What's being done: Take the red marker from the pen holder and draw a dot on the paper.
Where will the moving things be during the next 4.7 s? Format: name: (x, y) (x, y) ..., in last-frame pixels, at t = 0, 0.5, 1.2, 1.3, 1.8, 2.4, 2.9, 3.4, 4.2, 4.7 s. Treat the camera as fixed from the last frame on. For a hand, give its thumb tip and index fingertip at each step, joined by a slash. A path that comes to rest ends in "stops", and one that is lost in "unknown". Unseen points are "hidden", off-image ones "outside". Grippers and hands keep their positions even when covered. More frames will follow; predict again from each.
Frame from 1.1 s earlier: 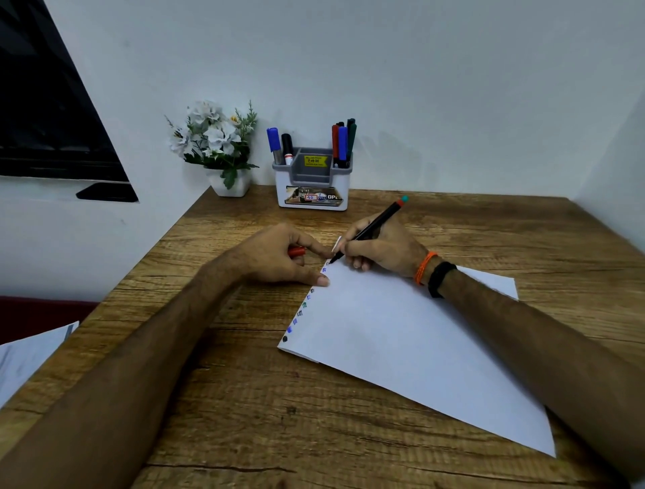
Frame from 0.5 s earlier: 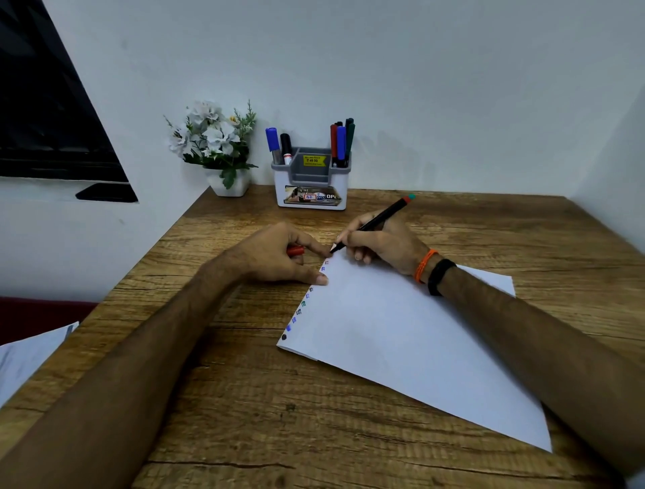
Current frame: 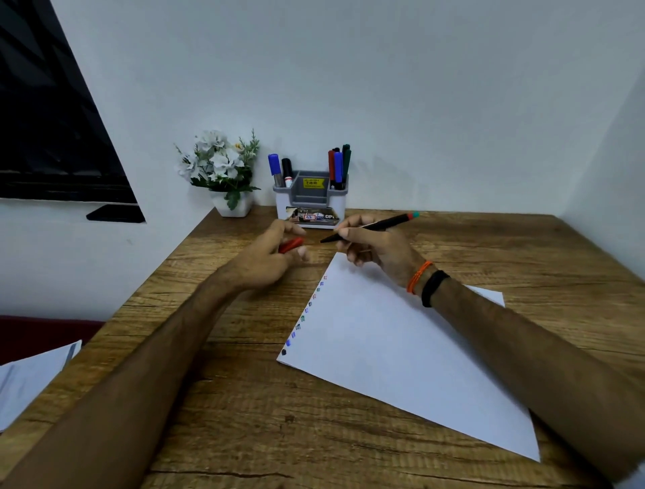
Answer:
black-barreled red marker: (370, 227) (355, 234) (336, 240) (335, 239) (340, 241) (324, 220) (326, 157) (334, 163) (333, 181) (333, 181)
red marker cap: (291, 245) (295, 244) (291, 244) (292, 244) (300, 245) (290, 192) (313, 120) (328, 132) (331, 164) (331, 164)
left hand: (305, 250)/(306, 235) (306, 245)/(314, 238) (310, 242)/(317, 238) (309, 242)/(314, 237) (315, 243)/(316, 232) (308, 200)/(294, 189) (328, 123)/(316, 100) (340, 142)/(325, 117) (322, 183)/(325, 156) (341, 222)/(334, 198)
right hand: (340, 229)/(336, 231) (351, 231)/(329, 232) (337, 234)/(335, 236) (337, 235)/(335, 239) (341, 236)/(340, 240) (320, 246)/(327, 243) (338, 202)/(358, 183) (339, 196)/(353, 177) (334, 207)/(347, 182) (339, 224)/(355, 198)

